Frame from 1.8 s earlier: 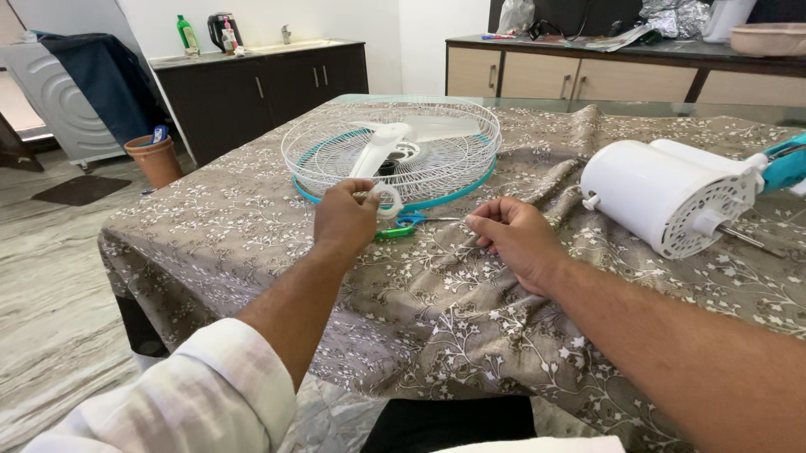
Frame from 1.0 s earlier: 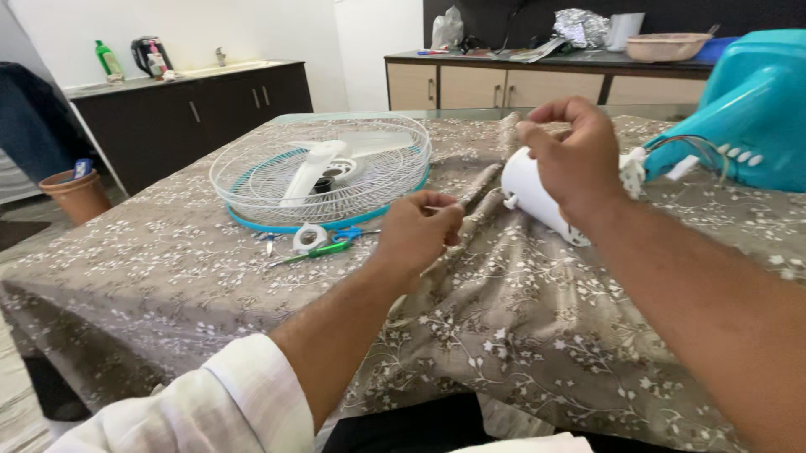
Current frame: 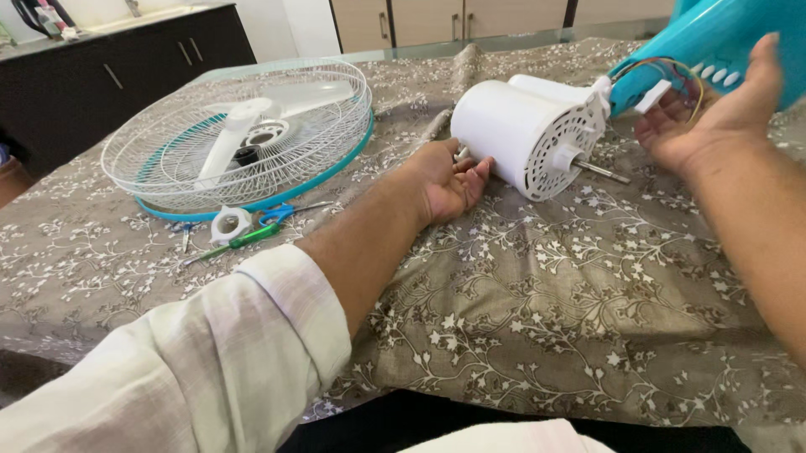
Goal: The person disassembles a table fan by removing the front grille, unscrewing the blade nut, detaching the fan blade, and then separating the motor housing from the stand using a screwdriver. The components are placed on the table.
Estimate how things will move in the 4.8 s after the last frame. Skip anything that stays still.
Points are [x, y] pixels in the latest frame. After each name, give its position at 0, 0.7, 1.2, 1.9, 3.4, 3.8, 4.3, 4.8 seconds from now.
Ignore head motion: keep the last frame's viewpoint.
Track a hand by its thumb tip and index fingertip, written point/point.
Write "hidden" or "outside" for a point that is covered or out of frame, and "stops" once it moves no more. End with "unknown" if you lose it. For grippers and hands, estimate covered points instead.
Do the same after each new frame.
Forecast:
teal fan stand with white motor: [667, 65] [649, 80] [626, 104] [621, 108] [617, 96] [613, 105] [628, 100] [632, 101]
white wing knob bolt: [652, 97] [640, 104] [603, 134] [585, 141] [568, 139] stops
left hand: [453, 139]/[477, 159] [422, 110]/[444, 137] [377, 99]/[407, 134] [398, 120]/[408, 136] [430, 150]/[397, 142] [519, 149]/[498, 59] [516, 174]/[508, 95] [542, 124]/[507, 96]
right hand: [770, 41]/[684, 72] [678, 47]/[634, 56] [644, 75]/[616, 85] [623, 108]/[606, 99] [665, 87]/[583, 118] [657, 97]/[586, 135] [597, 115]/[581, 137] [503, 185]/[521, 213]

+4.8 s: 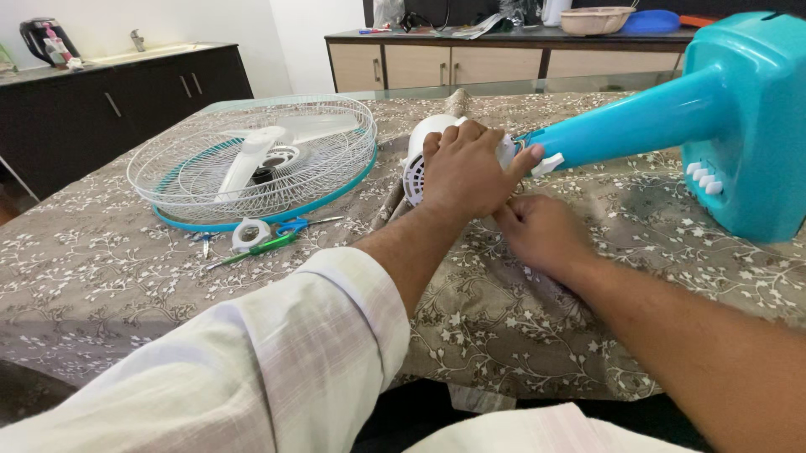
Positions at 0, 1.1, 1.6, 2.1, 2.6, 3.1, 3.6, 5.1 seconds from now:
left hand: [525, 153]/[497, 132] [485, 174]/[500, 133] [488, 174]/[500, 134] [496, 181]/[501, 135] stops
right hand: [494, 203]/[510, 228] [534, 174]/[559, 174] [547, 160]/[536, 180] [536, 177]/[552, 183] [555, 154]/[530, 185] [539, 184]/[558, 181] [549, 153]/[532, 181] [527, 161]/[535, 183]

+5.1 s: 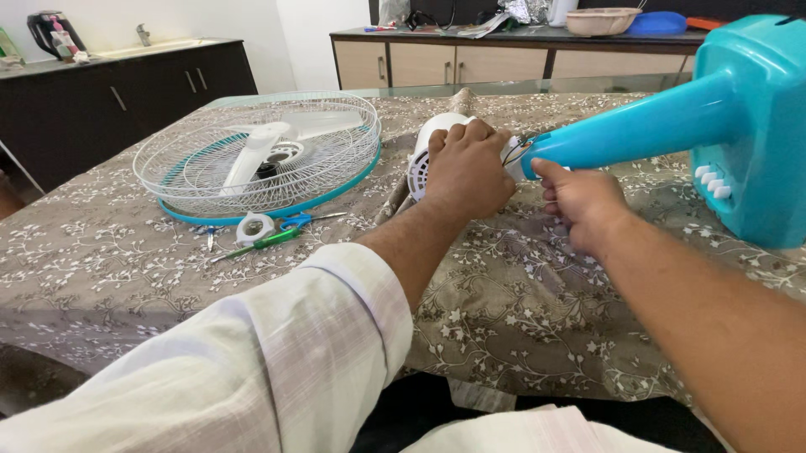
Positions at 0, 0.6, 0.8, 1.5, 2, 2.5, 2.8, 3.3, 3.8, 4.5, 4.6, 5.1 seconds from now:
white wing knob bolt: [559, 169] [553, 169] [551, 169] [552, 167] [548, 166] [552, 170] [555, 171] [543, 172] [548, 173] [553, 184] [554, 183] [540, 166]
right hand: [533, 161]/[541, 183] [540, 193]/[554, 188] [550, 161]/[532, 184] [547, 182]/[563, 173] [556, 155]/[535, 186] [543, 180]/[560, 178] [552, 182]/[564, 169] [554, 188]/[538, 166] [541, 186]/[551, 171] [545, 186]/[555, 174] [546, 186]/[552, 173] [552, 161]/[557, 187]

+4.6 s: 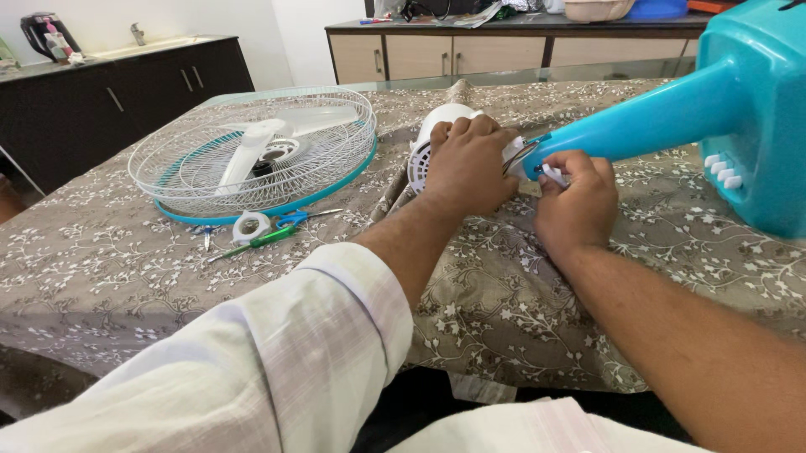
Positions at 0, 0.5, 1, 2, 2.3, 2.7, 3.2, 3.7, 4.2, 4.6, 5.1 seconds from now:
teal fan stand with white motor: [600, 132] [588, 126] [583, 127] [585, 126] [583, 126] [585, 127] [585, 125] [584, 126] [594, 133] [606, 149] [589, 154]
white wing knob bolt: [553, 175] [538, 158] [530, 158] [533, 159] [547, 152] [540, 162] [557, 155] [539, 183] [534, 186] [528, 187] [513, 193]
left hand: [511, 183]/[513, 132] [499, 172]/[495, 119] [499, 172]/[494, 120] [501, 171]/[494, 121] [499, 172]/[493, 121] [502, 172]/[495, 123] [500, 171]/[493, 119] [502, 172]/[490, 108] [499, 167]/[499, 127] [505, 176]/[518, 156] [498, 194]/[496, 184]
right hand: [545, 178]/[551, 165] [551, 153]/[556, 180] [530, 144]/[525, 167] [539, 148]/[524, 168] [536, 170]/[548, 178] [540, 164]/[546, 168] [537, 159]/[545, 165] [521, 188]/[537, 185] [518, 190]/[532, 178] [515, 192]/[527, 178] [500, 202]/[513, 181]

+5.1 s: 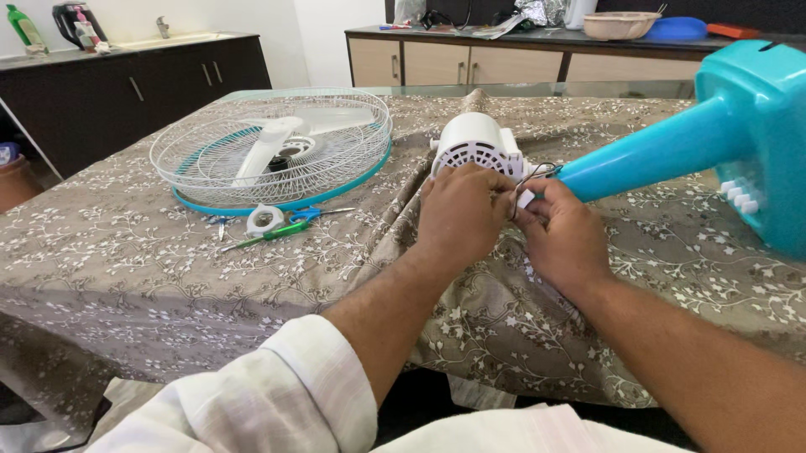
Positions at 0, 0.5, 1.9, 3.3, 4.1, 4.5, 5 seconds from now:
teal fan stand with white motor: [612, 164] [612, 164] [612, 164] [604, 177] [601, 143] [607, 168] [613, 205]
white wing knob bolt: [525, 199] [426, 194] [319, 218] stops
green screwdriver: [270, 235] [270, 235] [424, 191] hidden hidden hidden hidden
left hand: [510, 199]/[509, 189] [416, 191]/[414, 189] [405, 172]/[386, 144] [471, 190]/[478, 198] [423, 186]/[441, 194] [421, 186]/[437, 187] [441, 192]/[447, 211]
right hand: [512, 207]/[526, 188] [513, 195]/[517, 209] [572, 180]/[578, 173] [648, 123]/[655, 145] [687, 121]/[654, 124] [711, 145]/[659, 128] [705, 157]/[683, 154]

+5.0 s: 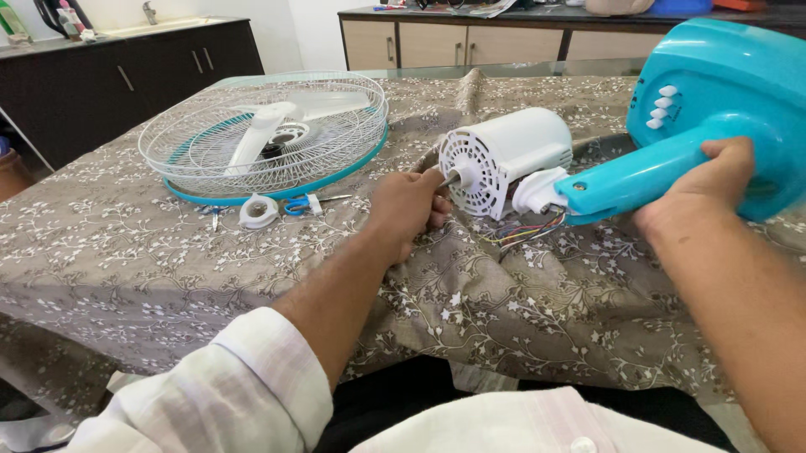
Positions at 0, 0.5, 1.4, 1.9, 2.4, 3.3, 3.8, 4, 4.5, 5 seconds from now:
teal fan stand with white motor: [620, 184] [604, 173] [590, 172] [596, 170] [595, 170] [594, 173] [581, 182] [579, 184] [577, 185] [572, 193]
green screwdriver: hidden hidden [713, 167] [718, 165] [733, 164] [660, 107] [578, 110] [572, 113] [557, 114] [546, 121]
left hand: [441, 174]/[447, 194] [417, 163]/[429, 186] [469, 167]/[461, 195] [515, 191]/[484, 204] [500, 174]/[502, 199] [509, 174]/[553, 201] [513, 183]/[548, 201] [516, 186]/[548, 203] [519, 189]/[548, 202] [520, 191]/[549, 200]
right hand: [716, 131]/[692, 129] [671, 137]/[657, 159] [696, 144]/[700, 162] [712, 149]/[696, 164] [726, 158]/[692, 169] [638, 93]/[634, 120] [555, 113]/[604, 57] [553, 117]/[592, 66] [534, 117]/[570, 63] [538, 119]/[549, 61]

